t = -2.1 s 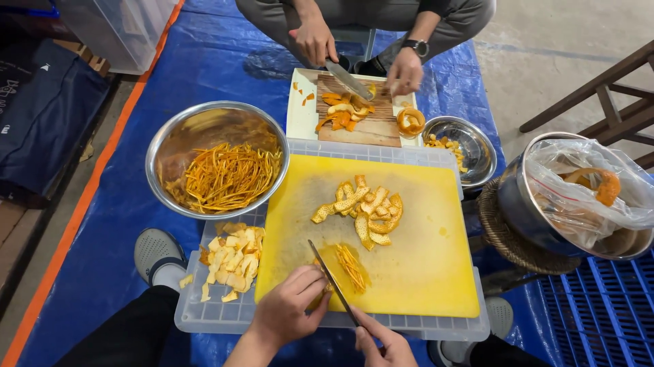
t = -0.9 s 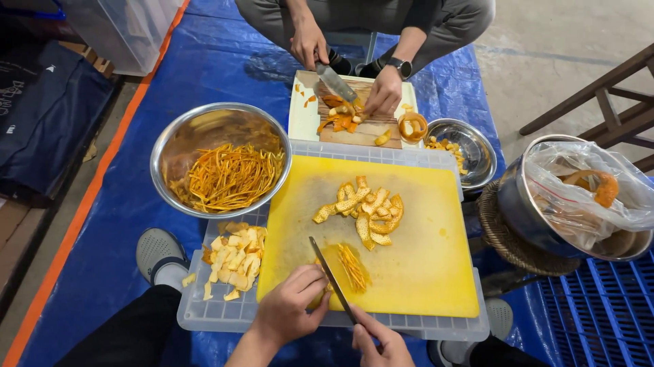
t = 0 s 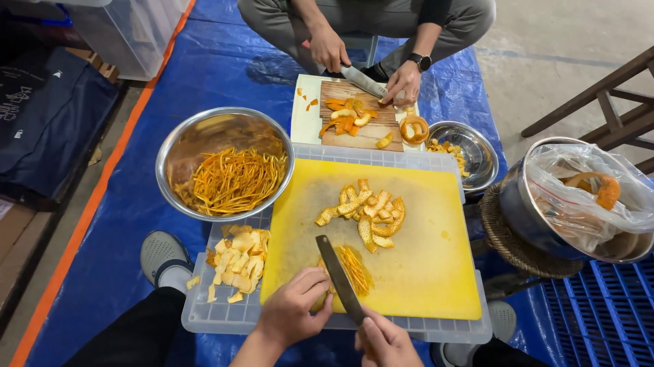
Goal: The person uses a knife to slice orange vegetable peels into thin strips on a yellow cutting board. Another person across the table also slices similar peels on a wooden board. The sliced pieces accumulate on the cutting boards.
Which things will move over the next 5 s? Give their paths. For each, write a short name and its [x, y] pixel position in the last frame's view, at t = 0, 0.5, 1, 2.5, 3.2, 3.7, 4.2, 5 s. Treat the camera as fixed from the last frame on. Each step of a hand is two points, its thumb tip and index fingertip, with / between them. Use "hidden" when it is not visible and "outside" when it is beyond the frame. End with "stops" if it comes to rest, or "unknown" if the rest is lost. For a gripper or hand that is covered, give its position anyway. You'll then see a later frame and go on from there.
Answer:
kitchen knife with wooden handle: [348, 296] [343, 299] [347, 303] [337, 291] [337, 292] [335, 289] [339, 299] [340, 299]
right hand: [364, 321]/[355, 305] [361, 332]/[355, 311] [363, 339]/[355, 318] [348, 326]/[344, 303] [354, 325]/[347, 304] [345, 318]/[340, 299] [348, 330]/[344, 308] [356, 332]/[351, 308]

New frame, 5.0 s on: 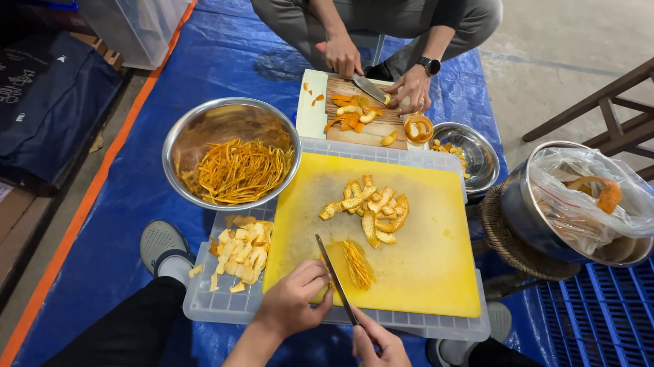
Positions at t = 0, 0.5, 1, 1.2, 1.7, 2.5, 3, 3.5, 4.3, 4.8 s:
kitchen knife with wooden handle: [341, 295] [336, 284] [343, 295] [351, 296] [343, 294] [334, 280] [352, 300] [347, 298] [337, 285] [348, 299]
right hand: [357, 327]/[351, 304] [346, 311]/[340, 292] [356, 326]/[350, 305] [372, 321]/[362, 305] [357, 326]/[352, 305] [342, 309]/[341, 291] [370, 329]/[359, 311] [363, 331]/[355, 309] [347, 312]/[340, 295] [362, 331]/[352, 311]

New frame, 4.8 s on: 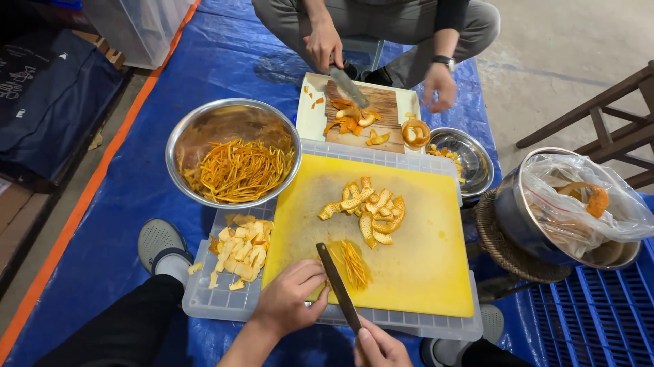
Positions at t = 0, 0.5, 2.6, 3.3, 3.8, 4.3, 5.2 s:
kitchen knife with wooden handle: [345, 301] [352, 301] [359, 294] [344, 295] [346, 301] [326, 311] [380, 301]
left hand: [326, 285]/[330, 278] [327, 286]/[328, 278] [331, 284]/[325, 272] [272, 253]/[273, 245] [349, 275]/[337, 256] [340, 246]/[337, 249] [336, 264]/[332, 242]
right hand: [359, 333]/[349, 313] [363, 337]/[353, 316] [371, 330]/[366, 309] [350, 335]/[356, 307] [346, 338]/[350, 312] [334, 351]/[337, 325] [400, 333]/[389, 318]

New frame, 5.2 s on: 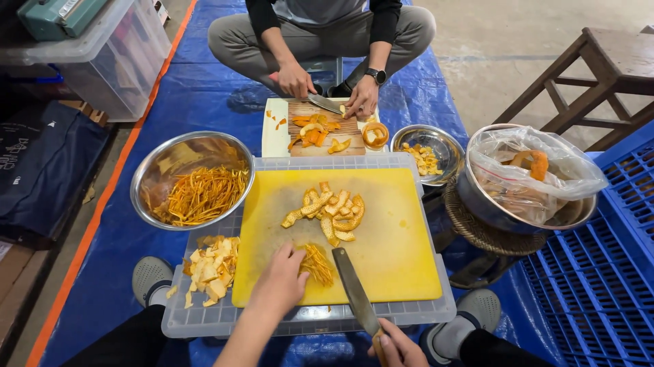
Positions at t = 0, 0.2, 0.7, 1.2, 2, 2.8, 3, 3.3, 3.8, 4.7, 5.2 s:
kitchen knife with wooden handle: [361, 304] [355, 300] [340, 302] [319, 292] [240, 249] [417, 209] [406, 219] [350, 281] [328, 317] [324, 327] [318, 318]
bunch of thin orange peel strips: [317, 263] [316, 264] [316, 266] [287, 239] [187, 210] hidden hidden hidden hidden hidden hidden
piece of orange peel: [328, 229] [328, 229] [328, 229] [328, 229] [328, 229] hidden hidden hidden [286, 307] [295, 306] [294, 305]
left hand: [310, 274]/[306, 254] [308, 271]/[304, 271] [313, 260]/[308, 253] [300, 241]/[284, 232] [224, 202]/[212, 188] [329, 254]/[330, 223] [313, 249]/[317, 235] [277, 316]/[284, 304] [283, 319]/[280, 310] [299, 315]/[300, 304] [298, 315]/[299, 312]
right hand: [381, 332]/[373, 320] [375, 325]/[372, 311] [361, 328]/[352, 307] [332, 309]/[325, 289] [246, 272]/[251, 243] [427, 241]/[429, 212] [418, 255]/[413, 225] [376, 319]/[372, 296] [353, 359]/[352, 338] [367, 365]/[344, 340] unknown

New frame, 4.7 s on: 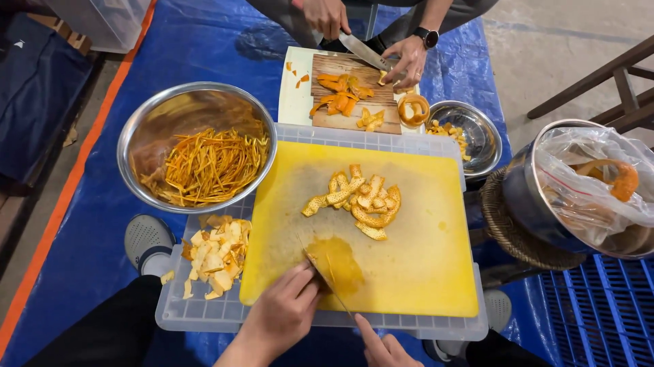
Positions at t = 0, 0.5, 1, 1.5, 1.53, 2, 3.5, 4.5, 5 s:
kitchen knife with wooden handle: [339, 301] [335, 292] [330, 283] [335, 284] [334, 284] [336, 296] [340, 299] [336, 284] [342, 292]
left hand: [322, 292]/[324, 280] [321, 292]/[322, 289] [323, 292]/[325, 282] [324, 292]/[323, 282] [322, 292]/[323, 283] [319, 290]/[316, 295] [323, 289]/[321, 290] [325, 290]/[326, 278] [324, 288]/[325, 277]

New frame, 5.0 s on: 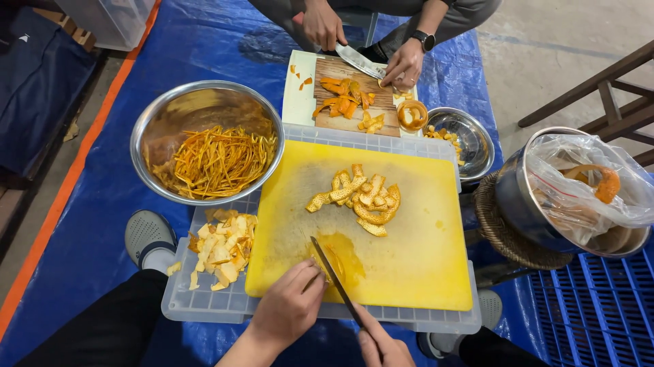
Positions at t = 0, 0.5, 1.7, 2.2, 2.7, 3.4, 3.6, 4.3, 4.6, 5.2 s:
right hand: [362, 329]/[350, 300] [360, 330]/[350, 298] [355, 336]/[359, 310] [359, 318]/[366, 323] [358, 328]/[365, 323] [349, 317]/[348, 302] [357, 314]/[365, 321] [362, 331]/[371, 330] [350, 324]/[357, 311] [356, 314]/[366, 319]

